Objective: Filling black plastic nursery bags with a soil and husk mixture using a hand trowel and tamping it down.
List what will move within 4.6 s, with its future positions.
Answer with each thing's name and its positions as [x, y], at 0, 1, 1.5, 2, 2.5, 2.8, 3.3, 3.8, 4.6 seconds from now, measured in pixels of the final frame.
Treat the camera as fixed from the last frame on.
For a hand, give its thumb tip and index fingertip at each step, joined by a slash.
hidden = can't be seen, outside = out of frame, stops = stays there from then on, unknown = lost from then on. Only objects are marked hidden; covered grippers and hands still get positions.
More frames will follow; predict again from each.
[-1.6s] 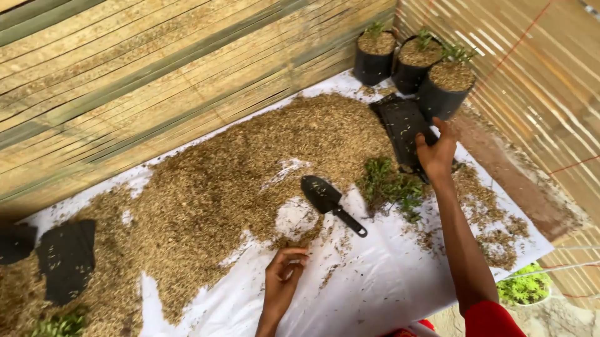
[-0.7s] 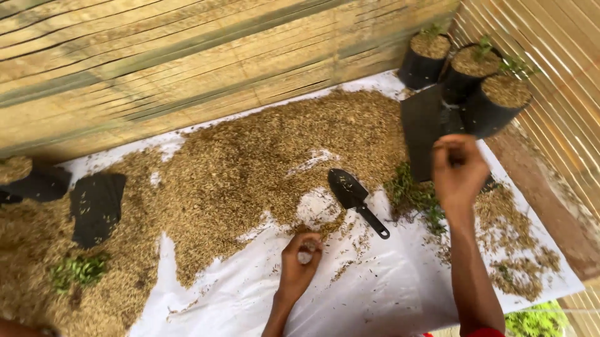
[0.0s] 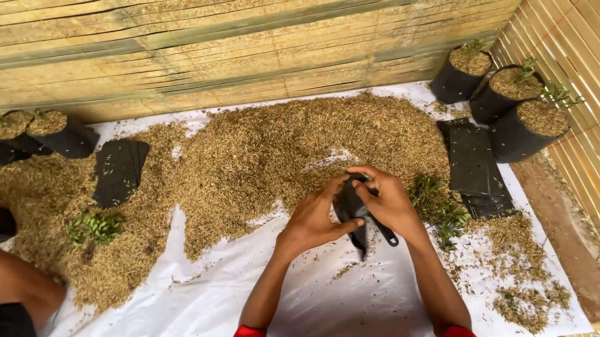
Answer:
black plastic nursery bag: [352, 213] [348, 188] [341, 197] [340, 185] [322, 195] [320, 199] [325, 199] [326, 198] [327, 194]
left hand: [358, 224]/[347, 179] [299, 205]/[307, 168] [326, 193]/[328, 165] [305, 200]/[318, 181] [302, 195]/[307, 187] [301, 198]/[307, 190] [299, 197]/[307, 189] [301, 196]/[308, 189] [310, 196]/[312, 191]
right hand: [357, 185]/[345, 170] [356, 190]/[353, 149] [342, 192]/[332, 156] [371, 167]/[363, 140] [339, 185]/[329, 160] [339, 189]/[322, 165] [349, 190]/[335, 171] [349, 189]/[333, 171] [345, 185]/[331, 173]

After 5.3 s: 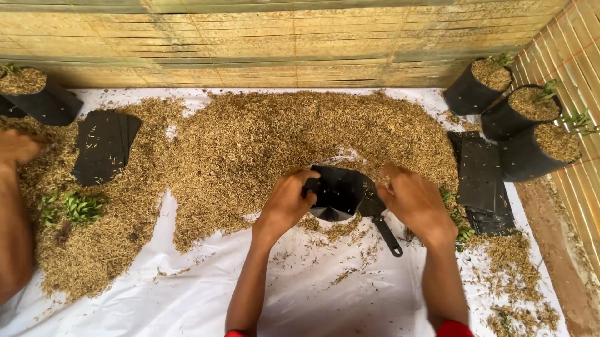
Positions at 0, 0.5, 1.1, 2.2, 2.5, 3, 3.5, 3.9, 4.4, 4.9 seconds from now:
black plastic nursery bag: [336, 193] [289, 172] [250, 165] [314, 199] [304, 191] [326, 189] [325, 181] [330, 184] [321, 178] [342, 202]
black hand trowel: [377, 215] [377, 215] [296, 243] [329, 167] [340, 159] [365, 174] [361, 191] [369, 197] [412, 166] [353, 166]
left hand: [311, 195]/[320, 182] [268, 174]/[264, 141] [238, 174]/[218, 136] [296, 191]/[302, 172] [289, 186]/[290, 163] [309, 192]/[305, 155] [309, 191]/[305, 156] [307, 195]/[313, 162] [303, 176]/[295, 146] [320, 221]/[321, 197]
right hand: [384, 192]/[380, 178] [373, 225]/[379, 200] [319, 267]/[313, 243] [339, 175]/[333, 163] [365, 171]/[356, 154] [400, 196]/[395, 167] [392, 208]/[385, 186] [401, 205]/[404, 188] [430, 154]/[434, 150] [363, 194]/[364, 183]

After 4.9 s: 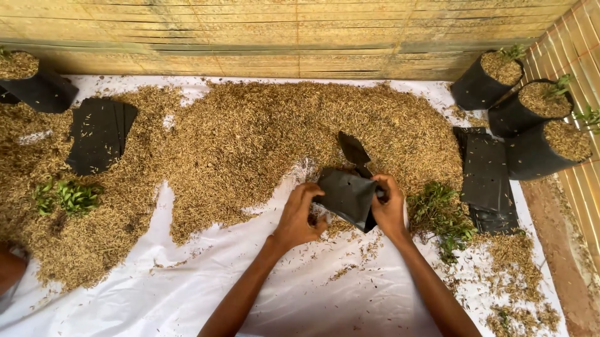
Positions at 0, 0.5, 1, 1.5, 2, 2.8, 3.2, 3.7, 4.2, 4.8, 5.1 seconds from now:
black plastic nursery bag: [347, 198] [317, 162] [343, 164] [338, 162] [333, 173] [334, 173] [339, 176] [339, 180] [336, 167] [327, 164] [326, 162]
black hand trowel: [361, 161] [361, 150] [373, 165] stops
left hand: [323, 216]/[325, 191] [308, 187]/[305, 183] [325, 202]/[319, 198] [316, 195]/[312, 193] [305, 199]/[304, 196] [307, 200]/[305, 197] [310, 200]/[310, 199] [321, 210]/[320, 211] [315, 204]/[314, 192] [327, 228]/[340, 217] [332, 225]/[344, 218]
right hand: [368, 190]/[369, 179] [375, 181]/[376, 167] [337, 202]/[343, 197] [342, 201]/[337, 193] [346, 198]/[340, 197] [344, 196]/[347, 192] [347, 195]/[349, 192] [357, 194]/[359, 195] [357, 198]/[359, 184] [347, 200]/[358, 189] [344, 203]/[353, 192]

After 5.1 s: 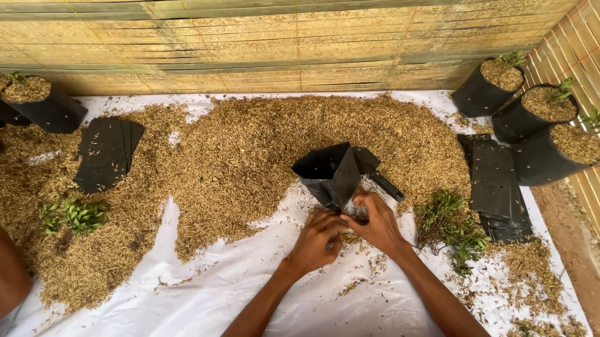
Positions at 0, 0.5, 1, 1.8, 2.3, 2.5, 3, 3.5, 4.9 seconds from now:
black plastic nursery bag: [328, 175] [336, 173] [329, 180] [334, 184] [339, 191] [339, 193] [333, 188] [333, 191] [336, 192]
black hand trowel: [375, 174] [375, 174] [375, 174] [375, 174] [375, 174] [375, 174] [375, 174] [377, 168] [397, 173]
left hand: [338, 237]/[349, 230] [321, 217]/[322, 198] [327, 216]/[320, 204] [320, 218]/[317, 215] [319, 220]/[314, 229] [328, 224]/[321, 236] [309, 213]/[304, 216] [310, 217]/[307, 211] [317, 219]/[312, 209]
right hand: [349, 215]/[357, 203] [350, 210]/[354, 207] [349, 212]/[352, 215] [359, 211]/[362, 212] [357, 214]/[358, 211] [365, 212]/[368, 212] [368, 205]/[366, 209] [395, 184]/[398, 173] [435, 187]/[426, 161]

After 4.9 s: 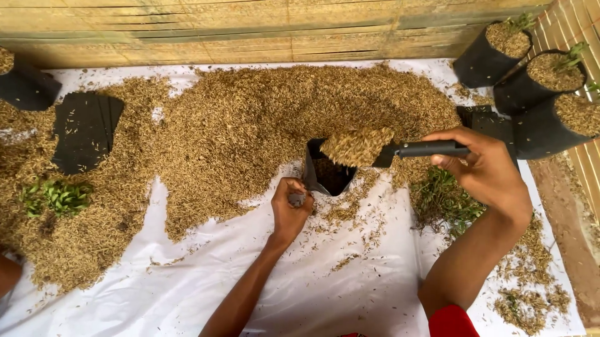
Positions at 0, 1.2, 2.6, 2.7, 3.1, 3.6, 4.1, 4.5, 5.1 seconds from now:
black hand trowel: [392, 151] [339, 155] [336, 166] [340, 161] [344, 158] [349, 156] [351, 156] [343, 162] [403, 120]
left hand: [309, 197]/[303, 187] [318, 214]/[305, 167] [320, 218]/[295, 162] [321, 218]/[295, 161] [320, 217]/[297, 162] stops
right hand: [432, 163]/[424, 135] [342, 162]/[339, 149] [346, 175]/[334, 166] [346, 168]/[339, 154] [354, 162]/[347, 147] [355, 165]/[353, 149] [360, 162]/[354, 142] [347, 165]/[345, 146] [414, 133]/[426, 113]

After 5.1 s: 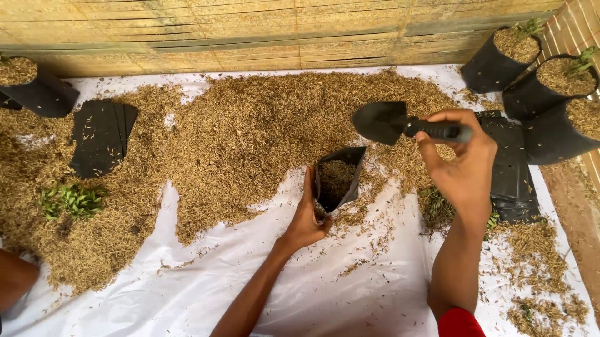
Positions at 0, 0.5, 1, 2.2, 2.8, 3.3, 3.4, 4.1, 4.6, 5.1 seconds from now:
black plastic nursery bag: [337, 179] [337, 179] [337, 180] [336, 182] [337, 183] [339, 181] [337, 181] [347, 174] [353, 174] [358, 173]
black hand trowel: [409, 126] [377, 125] [342, 135] [398, 165] [356, 178] [352, 172] [347, 177] [373, 164] [382, 156] [382, 156]
left hand: [327, 220]/[308, 170] [328, 222]/[309, 168] [329, 223]/[310, 169] [326, 223]/[311, 171] [329, 224]/[311, 170] [328, 222]/[311, 170] [328, 222]/[310, 171] [328, 222]/[314, 170] [330, 188]/[339, 185] [343, 171]/[341, 172]
right hand: [421, 139]/[432, 119] [390, 130]/[391, 121] [355, 141]/[358, 136] [418, 164]/[419, 146] [364, 185]/[354, 172] [365, 181]/[354, 163] [356, 186]/[344, 171] [377, 173]/[374, 156] [391, 158]/[386, 143] [387, 163]/[380, 143]

